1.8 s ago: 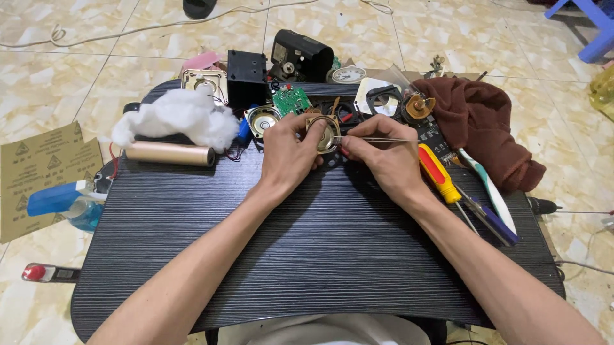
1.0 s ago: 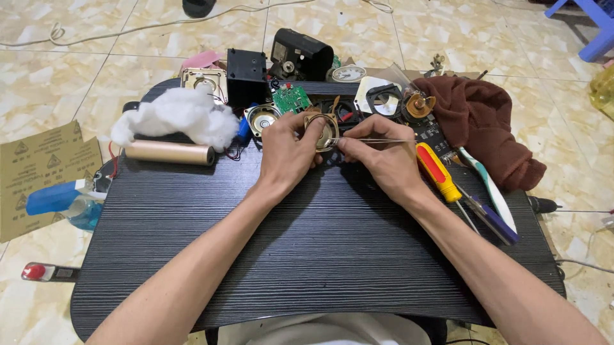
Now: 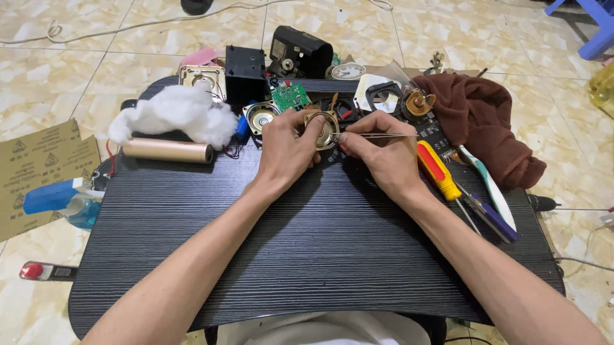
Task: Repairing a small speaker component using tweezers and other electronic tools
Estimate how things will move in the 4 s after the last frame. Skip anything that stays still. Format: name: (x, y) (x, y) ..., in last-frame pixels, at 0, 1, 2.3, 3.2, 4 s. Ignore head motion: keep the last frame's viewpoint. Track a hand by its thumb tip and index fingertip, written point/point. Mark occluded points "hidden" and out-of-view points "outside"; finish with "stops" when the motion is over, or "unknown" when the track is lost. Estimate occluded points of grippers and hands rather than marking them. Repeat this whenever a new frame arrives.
left hand: (318, 119)/(325, 114) (322, 121)/(329, 115) (320, 122)/(325, 129) (317, 119)/(325, 119) (322, 125)/(329, 119)

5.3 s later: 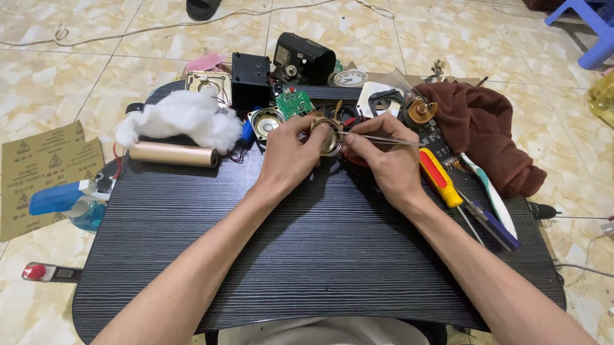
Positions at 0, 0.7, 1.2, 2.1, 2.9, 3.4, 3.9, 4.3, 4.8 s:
left hand: (325, 123)/(328, 135) (320, 124)/(329, 123) stops
right hand: (346, 138)/(352, 130) (341, 142)/(345, 136) (345, 142)/(348, 136) (340, 145)/(344, 141) (341, 143)/(347, 139) (344, 141)/(351, 137) stops

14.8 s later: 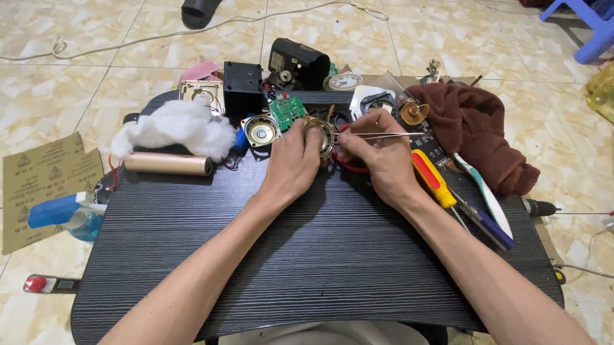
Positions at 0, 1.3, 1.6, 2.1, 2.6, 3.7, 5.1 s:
right hand: (340, 137)/(351, 126) (336, 143)/(341, 137) (337, 139)/(344, 133) (338, 139)/(345, 132) (336, 143)/(342, 137) (338, 139)/(342, 130) (339, 140)/(347, 135)

